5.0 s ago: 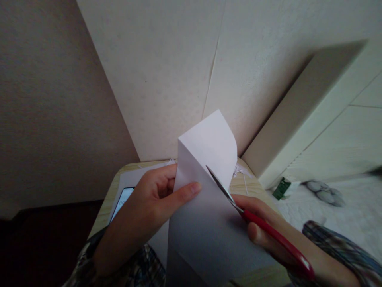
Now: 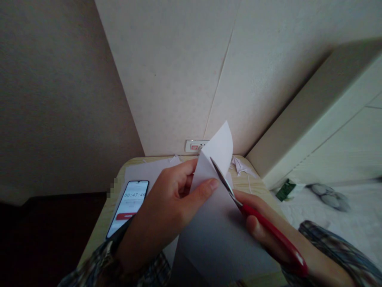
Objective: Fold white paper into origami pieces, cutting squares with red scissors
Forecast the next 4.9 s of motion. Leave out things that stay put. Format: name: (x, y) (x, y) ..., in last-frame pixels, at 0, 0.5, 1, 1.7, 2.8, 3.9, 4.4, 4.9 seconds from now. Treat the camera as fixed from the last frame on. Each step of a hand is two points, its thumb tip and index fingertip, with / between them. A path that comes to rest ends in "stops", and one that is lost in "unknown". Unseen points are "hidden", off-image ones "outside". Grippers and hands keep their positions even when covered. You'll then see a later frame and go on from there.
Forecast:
folded white paper sheet: (212, 227) (215, 228) (216, 230) (216, 230) (217, 234) (216, 236) stops
white paper strip: (221, 147) (209, 152) (231, 150) (224, 153) (225, 158) (224, 178) (225, 180) (225, 181)
left hand: (225, 186)/(223, 179) (221, 181)/(220, 184) (219, 176)/(221, 190) (221, 178)/(223, 194) (215, 173)/(207, 200) (214, 171)/(204, 201) (217, 173)/(213, 202) (216, 175)/(206, 205)
right hand: (243, 221)/(228, 228) (246, 229)/(231, 233) (247, 233)/(230, 235) (247, 239)/(239, 240) (250, 233)/(232, 237) (247, 230)/(232, 238) (245, 229)/(232, 236) (243, 229)/(233, 235)

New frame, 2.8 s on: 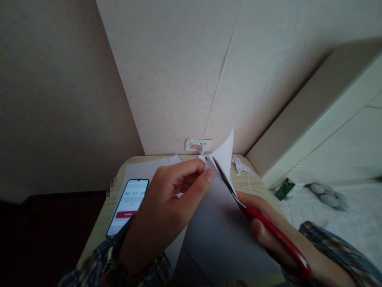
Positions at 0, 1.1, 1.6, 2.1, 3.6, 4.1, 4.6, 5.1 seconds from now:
red-handled scissors: (253, 214) (252, 214) (251, 213) (248, 212) (248, 213) (249, 214) (246, 210) (244, 206)
white paper strip: (224, 155) (224, 175) (225, 177) (225, 178) (200, 159) (204, 158) (199, 158) (216, 187)
left hand: (214, 170)/(206, 196) (213, 168)/(203, 198) (216, 170)/(212, 199) (216, 172)/(206, 201) (223, 179)/(212, 209) (215, 173)/(206, 204) (214, 171)/(202, 205) (215, 172)/(206, 205)
right hand: (248, 228)/(230, 233) (246, 226)/(231, 235) (243, 224)/(231, 232) (241, 224)/(232, 231) (245, 226)/(233, 235) (246, 229)/(233, 234) unknown

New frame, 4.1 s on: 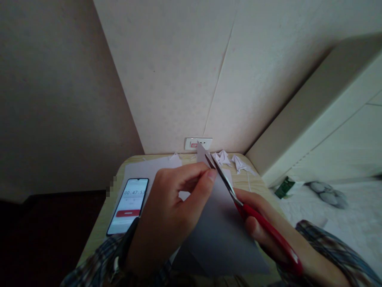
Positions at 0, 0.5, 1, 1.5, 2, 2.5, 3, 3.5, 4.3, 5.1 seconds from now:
red-handled scissors: (249, 211) (246, 207) (244, 204) (223, 191) (234, 210) stops
folded white paper sheet: (215, 230) (214, 232) (213, 234) (197, 222) (177, 209) (183, 194) (173, 187) (172, 169) (186, 132) (214, 132)
white paper strip: (204, 156) (199, 156) (216, 185) (238, 224) stops
left hand: (215, 170)/(206, 202) (213, 169)/(202, 202) (214, 169)/(206, 203) (192, 159)/(202, 169) (145, 138)/(152, 141) (174, 154)/(167, 154) (160, 148)/(154, 145) (170, 158)/(166, 153) (169, 147)/(165, 139) (191, 177)/(183, 124)

